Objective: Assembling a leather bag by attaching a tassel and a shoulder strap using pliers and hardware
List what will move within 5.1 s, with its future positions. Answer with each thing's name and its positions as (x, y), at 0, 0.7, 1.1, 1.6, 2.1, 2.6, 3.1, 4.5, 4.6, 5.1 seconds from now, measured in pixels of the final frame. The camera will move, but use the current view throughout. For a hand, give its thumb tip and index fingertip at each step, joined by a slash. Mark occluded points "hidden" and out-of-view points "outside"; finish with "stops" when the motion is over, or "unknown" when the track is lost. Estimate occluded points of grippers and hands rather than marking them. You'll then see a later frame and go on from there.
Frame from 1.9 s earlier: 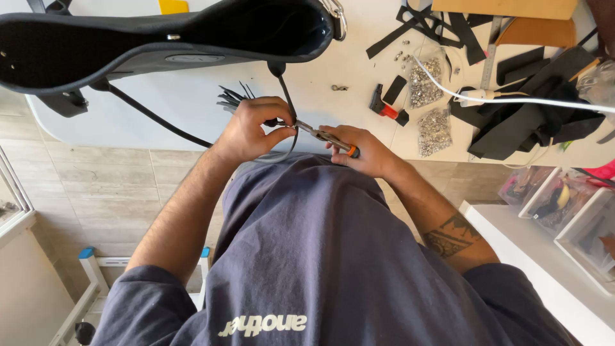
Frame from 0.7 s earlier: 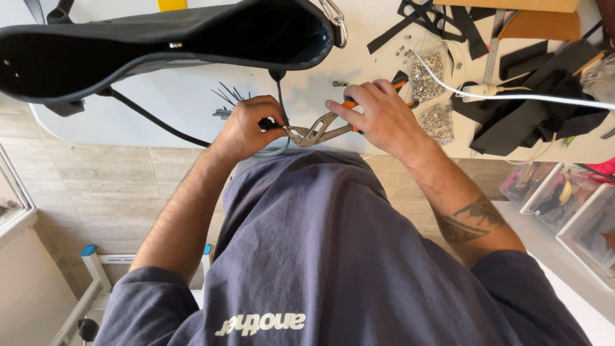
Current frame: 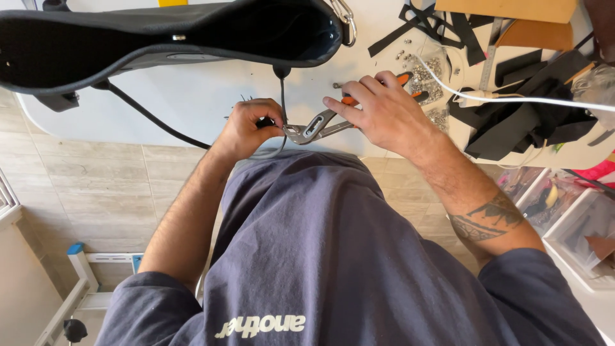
orange-handled pliers: (344, 114) (348, 122) (342, 131) (338, 140) (349, 122) (380, 141) (596, 76) hidden hidden hidden
black leather tassel: (263, 122) (267, 122) (266, 121) (267, 121) (268, 118) (257, 141) (268, 160) (277, 144) (277, 143) (305, 146)
small metal ring: (285, 129) (291, 126) (286, 129) (289, 131) (279, 127) (270, 124) (289, 142) (332, 144) (327, 146) (324, 138)
left hand: (288, 130)/(282, 128) (293, 132)/(286, 129) (289, 133)/(283, 129) (289, 132)/(286, 128) (285, 125)/(283, 123) (269, 132)/(276, 116) (280, 147)/(287, 130) (321, 147)/(330, 134) (322, 151)/(332, 129) (314, 155)/(321, 111)
right hand: (348, 112)/(332, 101) (362, 115)/(337, 102) (356, 130)/(335, 117) (344, 150)/(325, 127) (338, 135)/(341, 143) (375, 154)/(377, 153) (586, 77)/(586, 76) (341, 140)/(333, 132) (322, 141)/(319, 139) (322, 133)/(318, 134)

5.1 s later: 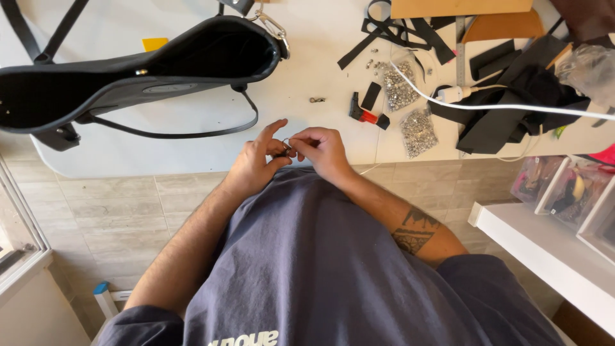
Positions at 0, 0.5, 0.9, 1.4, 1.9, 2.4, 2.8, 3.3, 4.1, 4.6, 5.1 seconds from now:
black leather tassel: (277, 155) (274, 170) (268, 168) (275, 158) (281, 157) (293, 156) (298, 139) (300, 137) (316, 154) (264, 170) (249, 169)
small metal ring: (287, 143) (287, 126) (388, 119) (396, 120) stops
left hand: (287, 163)/(287, 121) (290, 165)/(284, 125) (281, 153)/(286, 148) (295, 152)/(298, 137) (294, 159)/(287, 125) (312, 172)/(303, 124) (284, 159)/(281, 143) (273, 158)/(269, 153) (323, 165)/(322, 155) (273, 175)/(265, 172) (258, 175)/(252, 170)
right hand: (291, 141)/(288, 143) (289, 127)/(285, 126) (394, 112)/(394, 114) (299, 152)/(298, 146) (294, 156)/(297, 153) (312, 142)/(315, 142) (340, 121)/(339, 121) (344, 118)/(345, 118) (340, 156)/(340, 150) (322, 107)/(316, 113) (280, 136)/(277, 142)

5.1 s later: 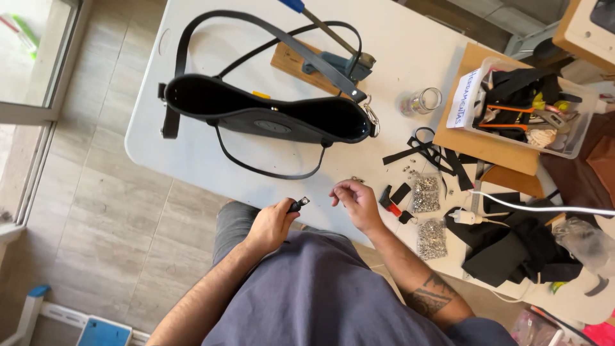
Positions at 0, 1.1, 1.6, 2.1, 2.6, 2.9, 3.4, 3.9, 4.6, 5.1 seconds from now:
black leather tassel: (292, 207) (242, 204) (264, 207) (275, 206) (263, 202) (270, 210) (239, 213) (126, 221) (99, 217) (245, 216)
white charging cable: (538, 209) (538, 209) (536, 203) (534, 200) (533, 198) (503, 231) (493, 232) (481, 236) stops
left hand: (298, 214)/(294, 209) (248, 211)/(245, 204) (273, 216)/(267, 210) (280, 214)/(274, 207) (268, 210)/(265, 204) (271, 218)/(267, 212) (241, 220)/(239, 214) (137, 227)/(139, 219) (111, 230)/(115, 221) (217, 219)/(220, 211)
right hand: (334, 188)/(330, 191) (389, 252)/(393, 242) unknown

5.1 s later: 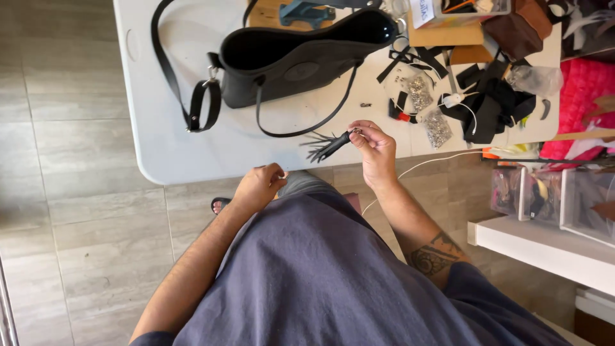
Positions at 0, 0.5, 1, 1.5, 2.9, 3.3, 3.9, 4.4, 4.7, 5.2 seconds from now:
black leather tassel: (332, 146) (395, 88) (369, 83) (362, 72) (356, 81) (356, 82) (359, 79) (354, 79) (347, 82) (348, 82)
black leather bag: (300, 58) (300, 58) (303, 49) (317, 41) (309, 40) (310, 41) (316, 39) (313, 41) (296, 46) (294, 46)
left hand: (285, 182)/(282, 176) (358, 85)/(355, 76) (348, 71)/(345, 59) (360, 59)/(358, 61) (363, 81)/(359, 85) (362, 82)/(359, 86) (367, 83)/(365, 89) (366, 85)/(362, 92) (338, 79)/(333, 71) (342, 70)/(343, 68)
right hand: (350, 133)/(349, 131) (400, 75)/(394, 77) (363, 71)/(363, 70) (361, 62)/(362, 61) (355, 66)/(356, 65) (354, 65)/(355, 65) (356, 67)/(355, 63) (351, 68)/(353, 65) (348, 68)/(351, 66) (353, 71)/(354, 67)

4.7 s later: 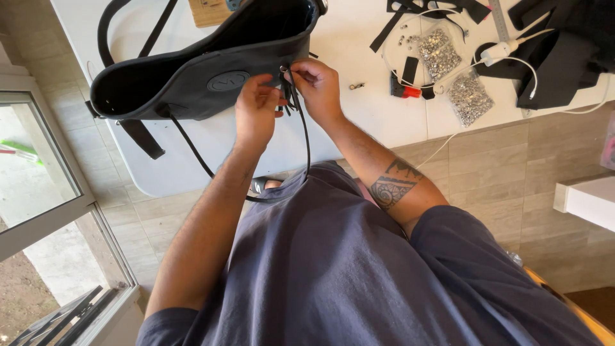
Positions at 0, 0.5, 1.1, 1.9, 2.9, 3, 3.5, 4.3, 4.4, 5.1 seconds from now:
black leather tassel: (287, 92) (290, 91) (300, 88) (278, 140) (286, 141) (280, 145) (263, 161) (265, 161) (267, 159) (273, 151)
left hand: (275, 92)/(272, 79) (281, 77)/(281, 74) (281, 71)/(281, 67) (265, 87)/(275, 87) (294, 112)/(290, 103) (289, 123)/(292, 124) (276, 150)/(277, 152) (277, 151)/(279, 153) (280, 149)/(281, 151) (286, 141)/(286, 145)
right hand: (287, 74)/(288, 72) (293, 77)/(292, 72) (295, 115)/(294, 99) (300, 125)/(299, 112) (402, 110)/(406, 98) (387, 112)/(387, 104) (365, 106)/(362, 99) (356, 124)/(353, 117) (359, 125)/(356, 118) (362, 122)/(361, 116)

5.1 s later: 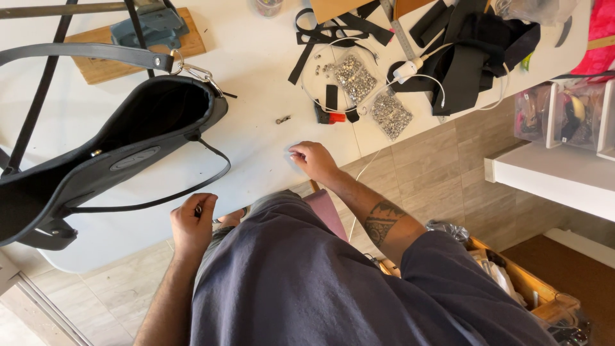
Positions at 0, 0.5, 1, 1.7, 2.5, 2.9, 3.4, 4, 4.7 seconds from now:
black leather tassel: (199, 211) (197, 214) (145, 278) outside outside outside outside outside outside
left hand: (212, 198)/(213, 201) (210, 199)/(211, 202) (159, 238)/(174, 236) outside outside outside outside outside outside
right hand: (292, 157)/(289, 151) (290, 155)/(286, 150) (241, 187)/(236, 184) outside outside outside outside outside outside

